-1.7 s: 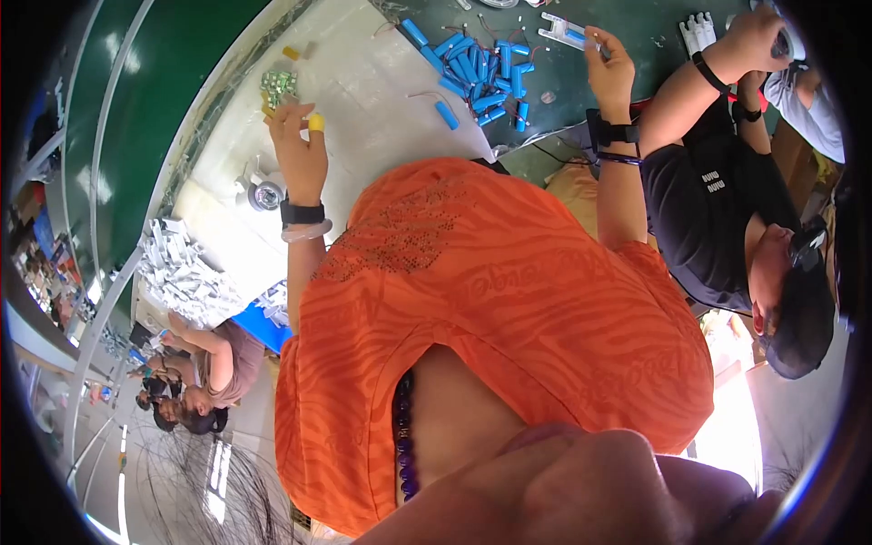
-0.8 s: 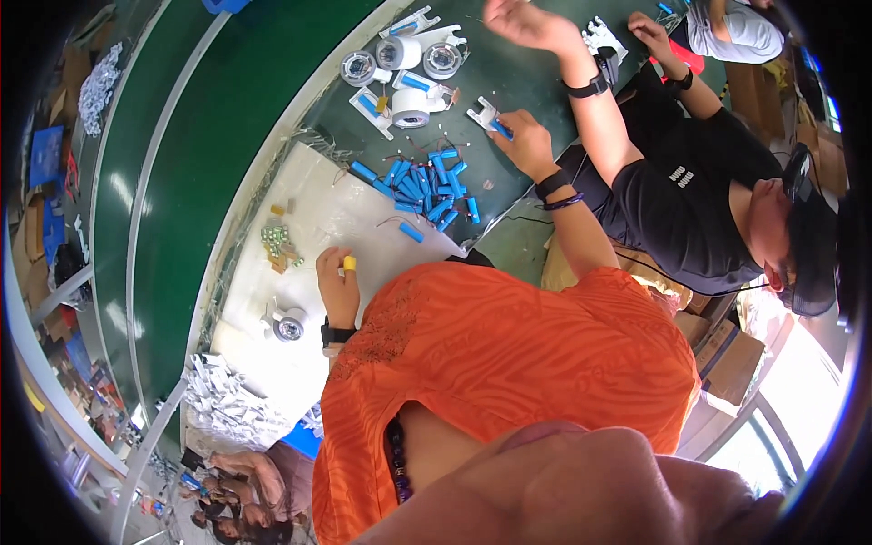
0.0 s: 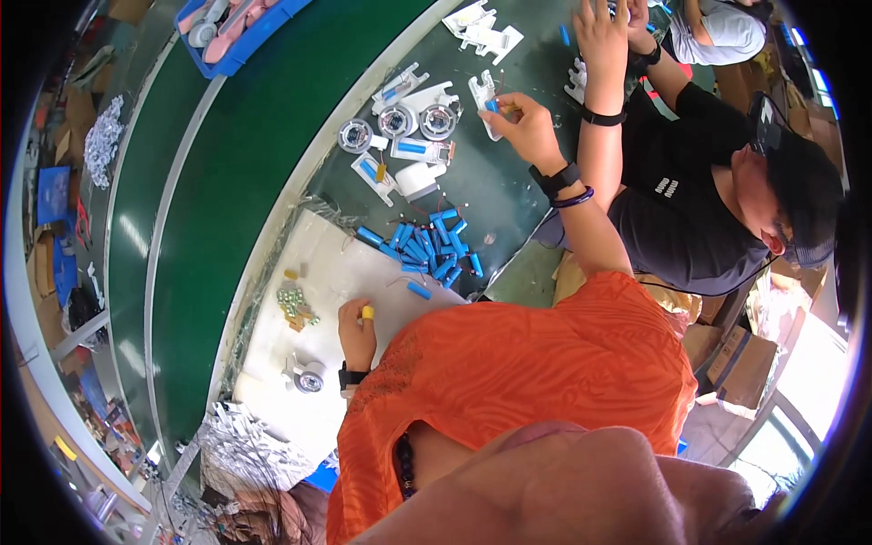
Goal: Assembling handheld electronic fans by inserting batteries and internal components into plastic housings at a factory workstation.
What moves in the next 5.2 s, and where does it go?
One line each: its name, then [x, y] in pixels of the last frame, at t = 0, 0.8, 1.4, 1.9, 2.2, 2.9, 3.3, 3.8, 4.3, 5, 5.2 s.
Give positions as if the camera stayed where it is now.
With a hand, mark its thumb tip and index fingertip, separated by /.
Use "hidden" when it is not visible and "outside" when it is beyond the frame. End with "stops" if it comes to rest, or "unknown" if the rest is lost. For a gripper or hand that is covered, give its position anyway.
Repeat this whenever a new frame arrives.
white plastic fan handle shell: [485, 104] [490, 111] [515, 59] [510, 45] hidden hidden hidden hidden hidden hidden hidden
blue cylindrical battery: [496, 106] [496, 120] [521, 83] [528, 44] [524, 119] [454, 215] [454, 215] hidden hidden hidden hidden
white fan assembly with blue battery: [372, 173] [372, 173] [372, 173] [372, 173] [372, 173] [372, 173] [371, 179] [335, 251] [345, 337] [340, 359] [336, 357]
left hand: [366, 315]/[366, 302] [358, 304]/[361, 295] [357, 301]/[359, 294] [359, 305]/[361, 298] [360, 300]/[360, 294] [360, 296]/[361, 289] [361, 291]/[363, 285] [344, 291]/[299, 269] [357, 332]/[344, 307] [342, 357]/[338, 330] [355, 362]/[344, 334]
right hand: [485, 119]/[499, 106] [490, 119]/[499, 119] [513, 52]/[514, 61] [524, 10]/[528, 15] [510, 91]/[518, 83] [468, 172]/[463, 160] [375, 174]/[369, 172] [339, 234]/[338, 233] [352, 354]/[337, 338] [371, 342]/[360, 345] [371, 344]/[358, 350]

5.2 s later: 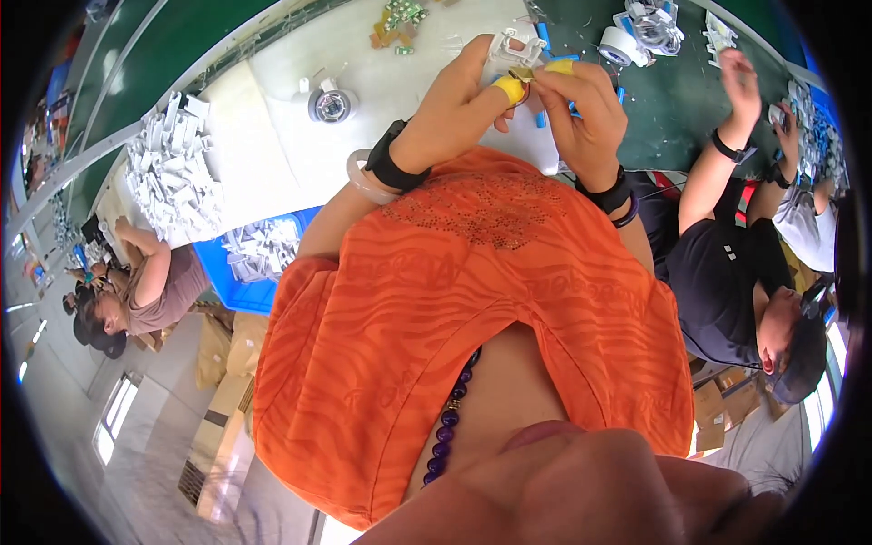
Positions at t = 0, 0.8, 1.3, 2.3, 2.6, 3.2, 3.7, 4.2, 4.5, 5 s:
white fan assembly with blue battery: [512, 57] [521, 64] [523, 68] [461, 31] outside outside stops
white fan assembly with blue battery: [624, 42] [624, 42] [624, 42] [624, 42] [624, 42] [612, 51] [554, 29] [469, 101] [456, 86] [470, 63]
left hand: [509, 86]/[525, 53] [513, 89]/[527, 59] [517, 91]/[524, 56] outside outside [453, 11]/outside [536, 84]/[532, 51] [493, 95]/[499, 82] [464, 110]/[467, 85] [477, 73]/[486, 44]
right hand: [535, 90]/[539, 75] [536, 86]/[537, 73] [537, 80]/[540, 69] [548, 33]/[553, 17] [652, 68]/[655, 60] [622, 80]/[624, 62] [585, 38]/[563, 27] [496, 93]/[487, 84] [488, 107]/[483, 110] [501, 94]/[503, 83]

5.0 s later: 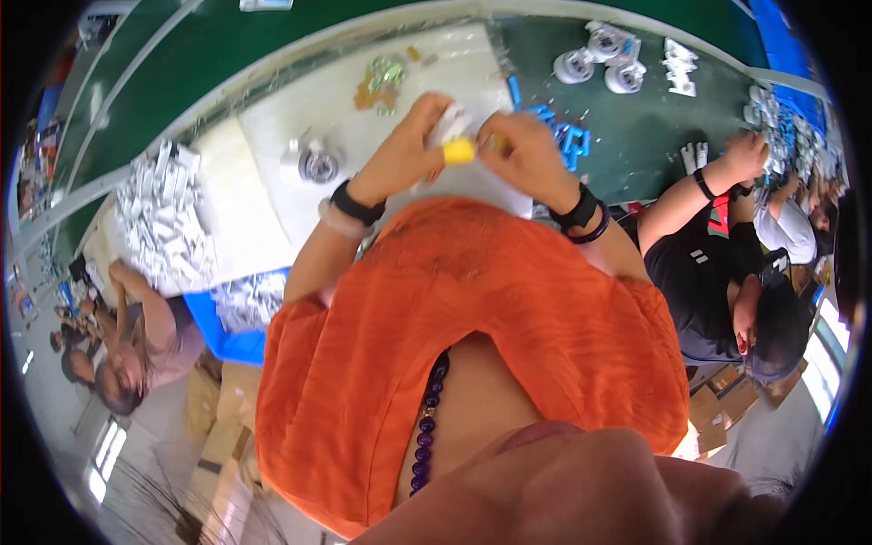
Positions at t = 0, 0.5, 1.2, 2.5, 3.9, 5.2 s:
white fan assembly with blue battery: [451, 129] [459, 126] [471, 119] [339, 27] hidden hidden
white fan assembly with blue battery: [613, 44] [613, 44] [613, 44] [607, 58] [436, 137] [452, 107]
left hand: [458, 139]/[464, 110] [456, 127]/[474, 109] [471, 142]/[475, 118] [325, 3]/outside [452, 141]/[460, 103] [471, 132]/[475, 106]
right hand: [478, 155]/[480, 145] [493, 129]/[492, 117] [490, 134]/[487, 123] [590, 74]/[595, 72] [493, 137]/[490, 139] [486, 125]/[485, 114]

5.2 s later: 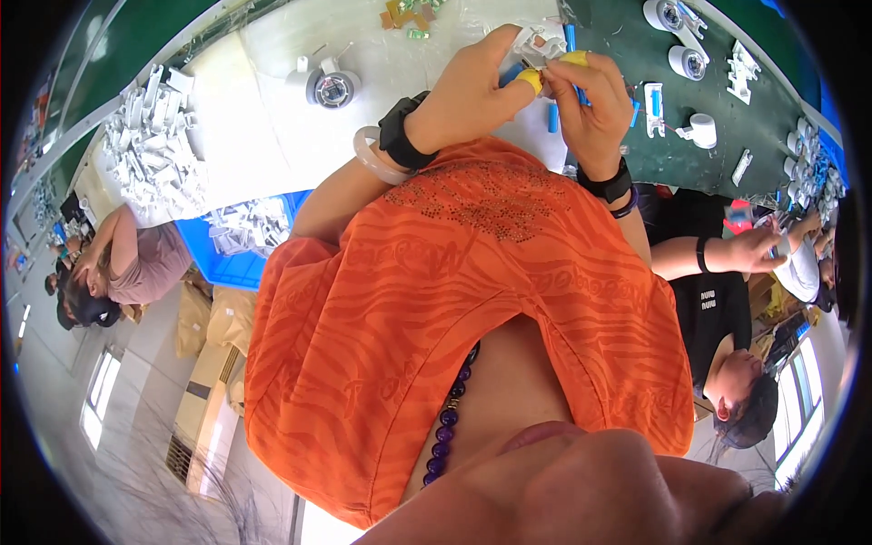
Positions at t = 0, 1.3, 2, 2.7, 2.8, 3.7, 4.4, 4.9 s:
white fan assembly with blue battery: [534, 54] [580, 16] outside [140, 8] stops
white fan assembly with blue battery: [668, 14] hidden [673, 29] [611, 45] [600, 44] [494, 67] [514, 59] [533, 59]
left hand: [526, 83]/[537, 51] [495, 20]/[505, 24] outside [525, 45]/outside [528, 54]/outside [494, 39]/[521, 41] [513, 59]/[539, 43] [522, 85]/[539, 56]
right hand: [547, 79]/[550, 66] [543, 51]/[554, 38] [687, 11]/[694, 20] [612, 38]/[591, 56] [600, 56]/[584, 77] [565, 72]/[572, 58] [546, 83]/[553, 72] [548, 83]/[555, 72]

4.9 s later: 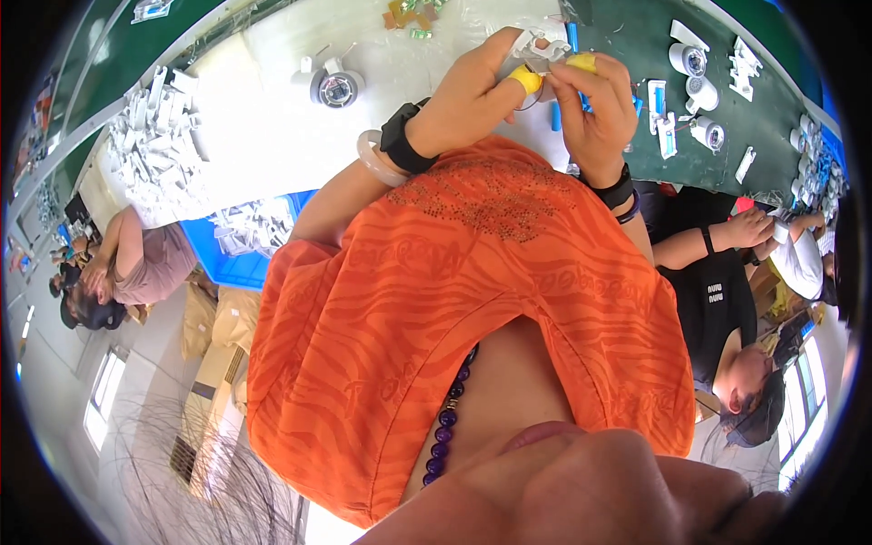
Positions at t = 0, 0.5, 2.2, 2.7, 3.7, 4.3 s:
white fan assembly with blue battery: [533, 56] [536, 57] outside stops
white fan assembly with blue battery: [688, 52] [688, 52] [675, 57] [604, 35] [584, 56] [543, 60]
left hand: [523, 80]/[538, 53] [530, 80]/[548, 50] outside [526, 34]/[547, 17] [509, 12]/outside [520, 80]/[552, 44]
right hand: [548, 79]/[554, 67] [551, 77]/[556, 67] [687, 64]/[684, 54] [636, 51]/[627, 61] [615, 45]/[610, 56] [551, 101]/[564, 124]

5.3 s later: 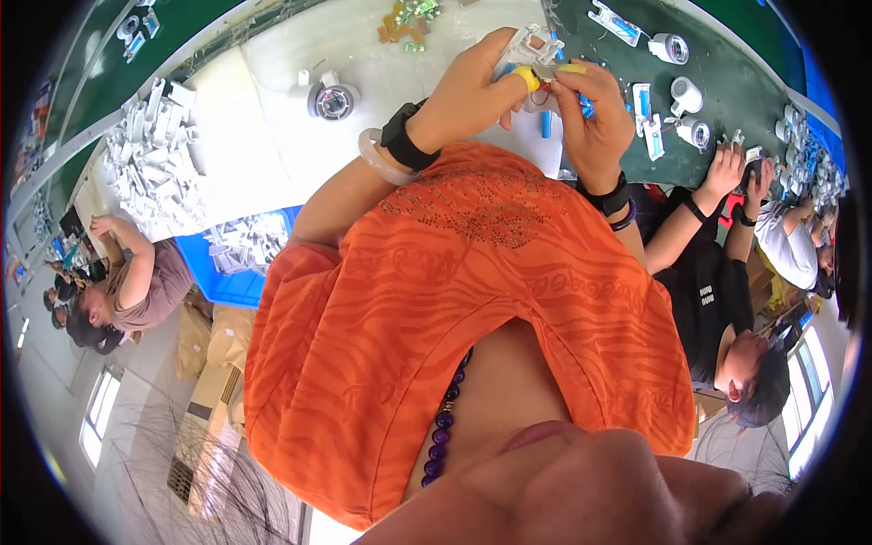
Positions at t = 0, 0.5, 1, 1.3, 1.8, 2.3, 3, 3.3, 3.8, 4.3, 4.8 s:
white fan assembly with blue battery: [527, 57] [537, 62] [538, 64] [537, 66] [528, 63] [538, 68] [531, 70] [533, 74] [538, 79] [539, 80] [540, 87]
left hand: [518, 79]/[540, 52] [523, 89]/[549, 57] [541, 95]/[545, 67] [538, 90]/[544, 72] [531, 77]/[538, 60] [536, 81]/[551, 57] [524, 82]/[534, 67] [531, 94]/[540, 68] [541, 102]/[551, 63] [542, 104]/[550, 63] [533, 100]/[556, 68]
right hand: [551, 85]/[559, 75] [552, 88]/[560, 76] [552, 85]/[560, 74] [549, 88]/[555, 78] [542, 85]/[548, 73] [543, 90]/[551, 82] [539, 86]/[545, 79] [545, 99]/[550, 91] [545, 104]/[551, 96] stops

